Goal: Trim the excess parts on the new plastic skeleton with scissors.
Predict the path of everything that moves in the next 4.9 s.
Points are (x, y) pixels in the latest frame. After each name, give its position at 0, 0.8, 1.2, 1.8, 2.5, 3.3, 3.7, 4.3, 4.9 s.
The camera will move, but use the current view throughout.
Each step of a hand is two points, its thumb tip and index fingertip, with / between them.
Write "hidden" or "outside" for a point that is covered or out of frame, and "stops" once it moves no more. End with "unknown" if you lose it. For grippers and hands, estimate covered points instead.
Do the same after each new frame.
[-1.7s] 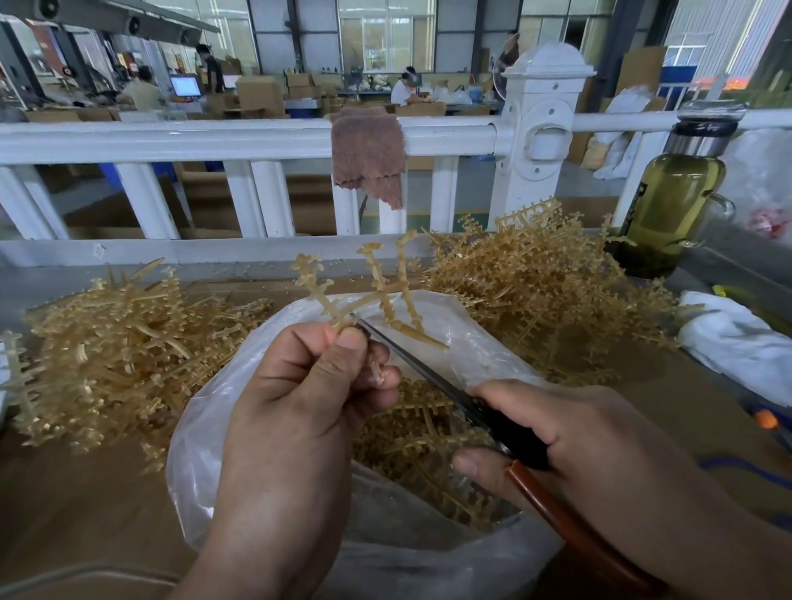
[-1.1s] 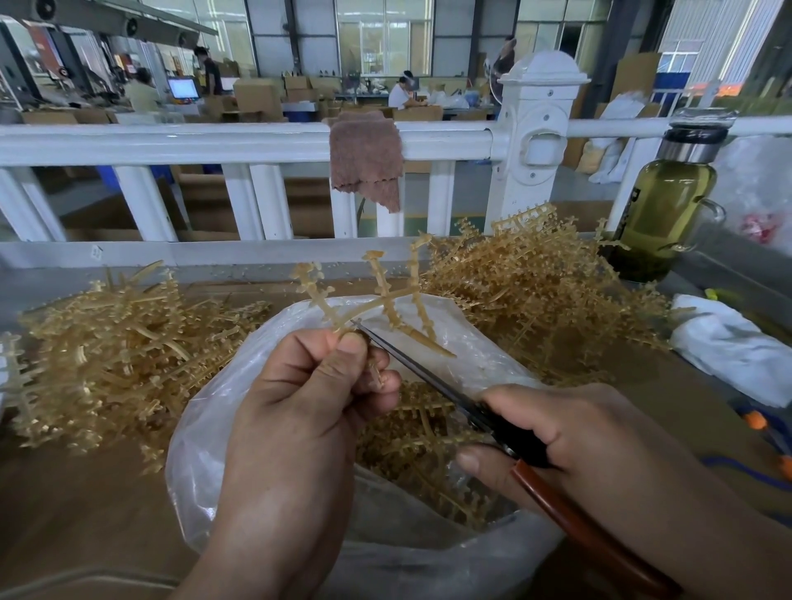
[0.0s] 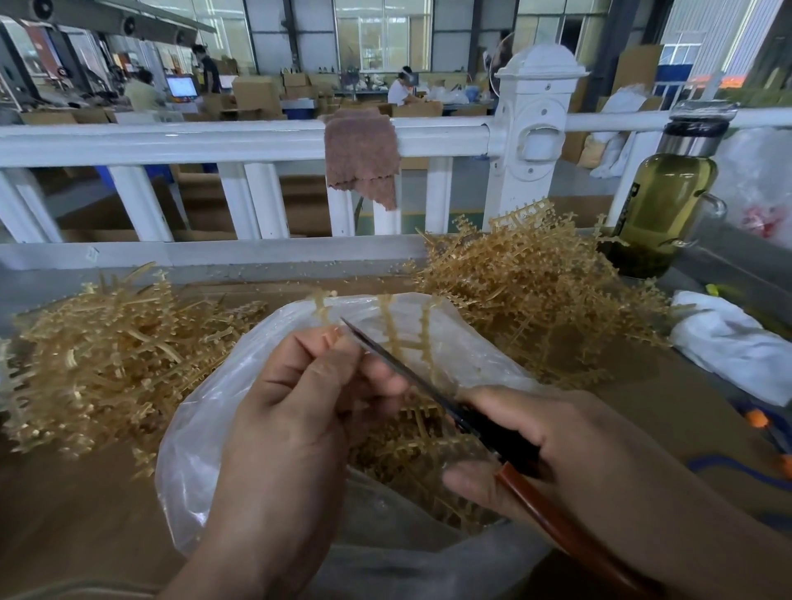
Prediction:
red-handled scissors: (497, 439) (508, 421) (505, 432) (520, 435) (518, 431) (504, 429) (506, 433) stops
amber plastic skeleton: (386, 344) (380, 352) (355, 315) (373, 317) (380, 317) (375, 326) (385, 354) stops
left hand: (370, 351)/(366, 364) (383, 361)/(385, 345) (368, 352)/(335, 363) (383, 355)/(358, 354) (363, 356)/(353, 356) (341, 344)/(347, 368) (341, 342)/(338, 359) (345, 339)/(344, 352) (345, 346)/(349, 363)
right hand: (449, 478)/(444, 422) (461, 449)/(464, 412) (463, 484)/(455, 412) (473, 470)/(470, 419) (481, 463)/(500, 449) (465, 455)/(493, 444) (466, 474)/(484, 436) (461, 477)/(467, 433) (463, 472)/(475, 433)

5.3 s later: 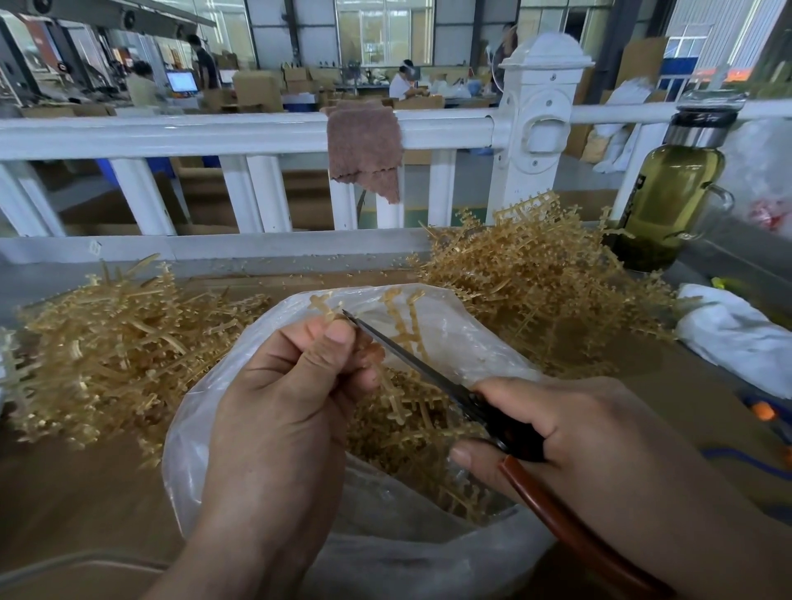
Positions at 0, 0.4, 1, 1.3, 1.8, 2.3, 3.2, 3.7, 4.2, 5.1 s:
amber plastic skeleton: (394, 339) (391, 347) (391, 357) (384, 350) (383, 354) (380, 365) (385, 368) (392, 368) (383, 385) (388, 386)
left hand: (348, 330)/(352, 337) (349, 333)/(352, 347) (329, 326)/(347, 333) (341, 333)/(346, 336) (338, 328)/(336, 333) (342, 332)/(342, 336) (347, 333)/(353, 340) (346, 332)/(357, 346) (339, 321)/(353, 335) (325, 319)/(344, 339)
right hand: (454, 453)/(491, 436) (453, 455)/(485, 441) (454, 453)/(491, 435) (443, 457)/(476, 424) (440, 459)/(447, 401) (456, 464)/(459, 413) (460, 449)/(462, 419) (462, 448)/(491, 437) (463, 456)/(500, 441) (462, 465)/(464, 424)

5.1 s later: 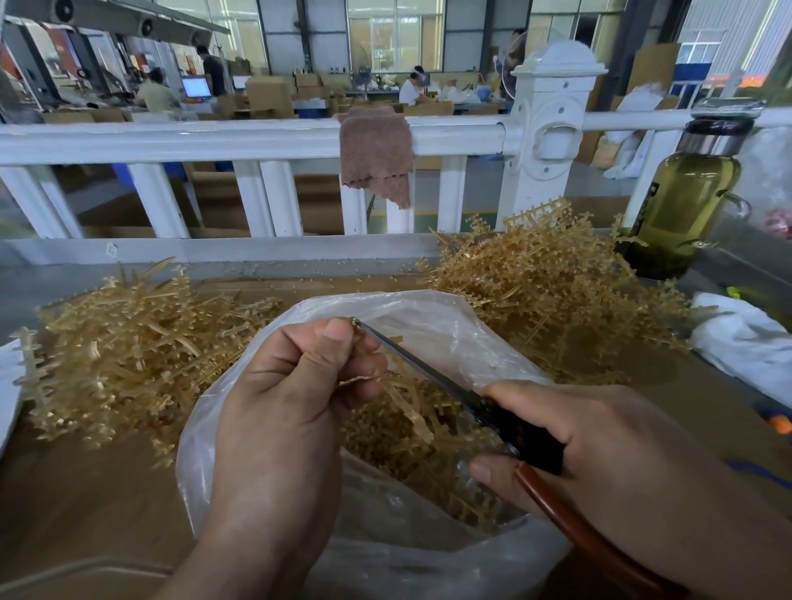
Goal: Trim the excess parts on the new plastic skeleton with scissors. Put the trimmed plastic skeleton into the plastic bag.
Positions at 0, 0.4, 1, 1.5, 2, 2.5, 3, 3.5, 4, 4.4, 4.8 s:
red-handled scissors: (517, 432) (519, 433) (518, 431) (513, 431) (507, 440) (505, 442) (508, 437) (554, 371) (611, 337) (625, 321) (629, 318)
amber plastic skeleton: (403, 391) (406, 392) (414, 391) (414, 391) (421, 393) (423, 395) (420, 398) (433, 403) (488, 368) (299, 242) (126, 288)
left hand: (342, 324)/(362, 344) (343, 329)/(363, 350) (357, 333)/(377, 348) (361, 335)/(378, 353) (361, 338)/(377, 359) (361, 345)/(381, 365) (355, 338)/(382, 358) (344, 331)/(370, 350) (440, 360)/(461, 373) (255, 268)/(293, 273) (228, 281)/(226, 276)
right hand: (478, 471)/(478, 431) (485, 482)/(464, 392) (474, 466)/(473, 420) (464, 463)/(482, 431) (465, 465)/(491, 448) (455, 458)/(513, 470) (448, 453)/(472, 440) (500, 375)/(479, 348) (554, 371)/(555, 314) (572, 323)/(568, 289) (573, 322)/(570, 293)

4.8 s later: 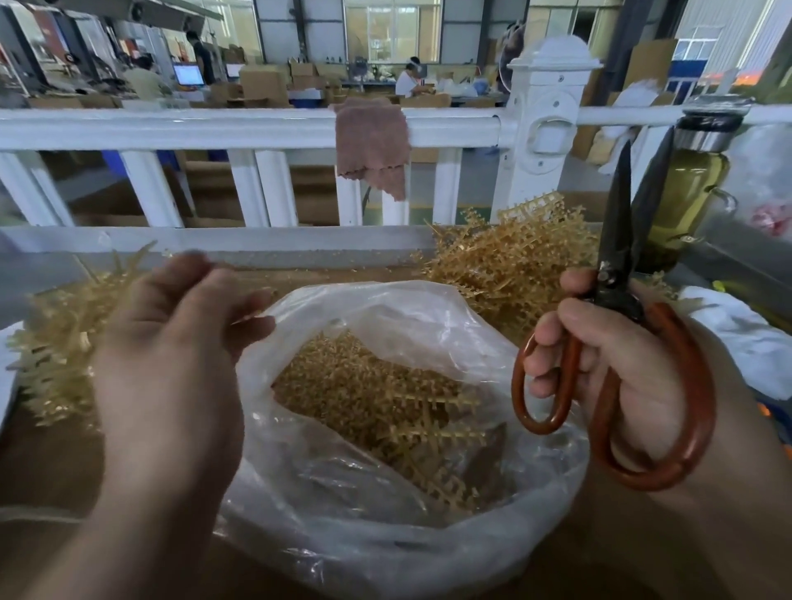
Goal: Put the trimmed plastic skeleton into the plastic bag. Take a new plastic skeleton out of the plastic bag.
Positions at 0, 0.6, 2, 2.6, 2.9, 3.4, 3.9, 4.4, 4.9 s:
red-handled scissors: (615, 307) (553, 344) (542, 357) (531, 348) (537, 350) (547, 348) (557, 343) (566, 341) (537, 364)
amber plastic skeleton: (431, 435) (447, 437) (432, 394) (414, 346) (427, 363) (430, 360) (455, 411) (477, 409) (357, 363)
left hand: (222, 268)/(220, 263) (445, 452)/(429, 460) (430, 398)/(421, 400) (398, 352)/(400, 318) (435, 345)/(434, 340) (439, 372)/(458, 365) (449, 390)/(474, 330) (523, 427)/(497, 398) (374, 350)/(372, 335)
right hand: (562, 311)/(559, 283) (506, 363)/(508, 316) (503, 374)/(496, 326) (486, 366)/(489, 319) (485, 382)/(493, 324) (492, 376)/(501, 318) (507, 374)/(492, 325) (502, 373)/(518, 313) (506, 378)/(484, 332)

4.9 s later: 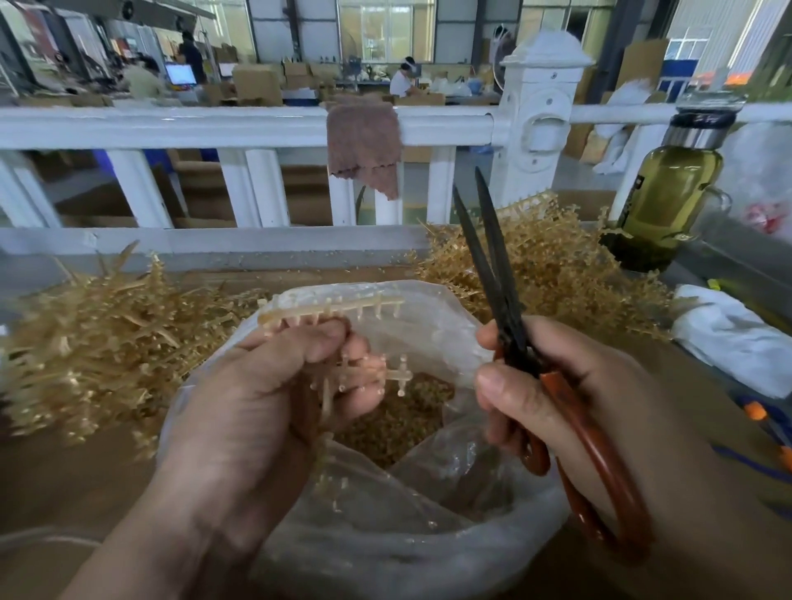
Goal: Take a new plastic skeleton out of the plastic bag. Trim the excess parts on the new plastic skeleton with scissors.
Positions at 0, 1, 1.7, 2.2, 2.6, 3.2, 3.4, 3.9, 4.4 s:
red-handled scissors: (526, 365) (507, 397) (509, 410) stops
amber plastic skeleton: (340, 365) (335, 372) (342, 386) (345, 387) stops
left hand: (358, 352)/(358, 336) (355, 328)/(350, 325) (367, 346)/(364, 344) (383, 358)/(368, 341) (370, 350)/(364, 342) (380, 350)/(362, 341) (368, 344)/(356, 342) (365, 341)/(366, 343) (378, 345)/(365, 343)
right hand: (493, 380)/(472, 332) (461, 467)/(456, 388) (459, 487)/(461, 412) (471, 465)/(479, 415) (475, 448)/(494, 417) (471, 443)/(514, 433) (469, 444)/(509, 435) (472, 446)/(520, 434) (472, 443)/(520, 435)

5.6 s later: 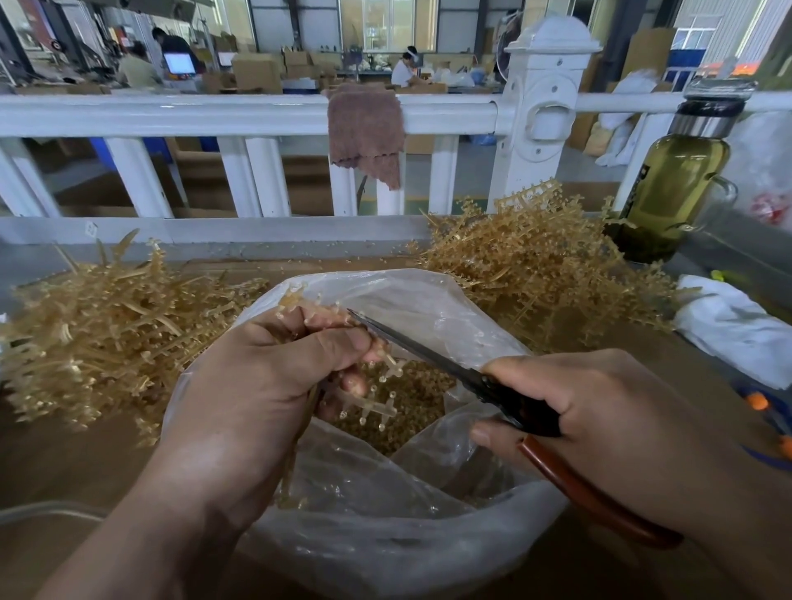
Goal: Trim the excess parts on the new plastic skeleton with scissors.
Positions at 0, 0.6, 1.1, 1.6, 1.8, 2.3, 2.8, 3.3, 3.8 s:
red-handled scissors: (512, 402) (517, 406) (514, 406) (523, 382) (528, 374) (515, 391) stops
amber plastic skeleton: (346, 386) (350, 390) (350, 391) (351, 371) (345, 367) (353, 367) (370, 377) stops
left hand: (375, 339)/(378, 344) (373, 350)/(381, 357) (378, 354)/(386, 360) (362, 320)/(360, 320) (360, 312)/(353, 310) (357, 301)/(361, 316) (369, 315)/(374, 326) (374, 315)/(372, 327) (370, 305)/(375, 328)
right hand: (472, 433)/(519, 430) (479, 428)/(527, 432) (473, 434)/(517, 430) (476, 410)/(505, 394) (487, 408)/(492, 376) (476, 426)/(485, 393) (479, 429)/(491, 397) (478, 425)/(489, 400) (477, 418)/(500, 414)

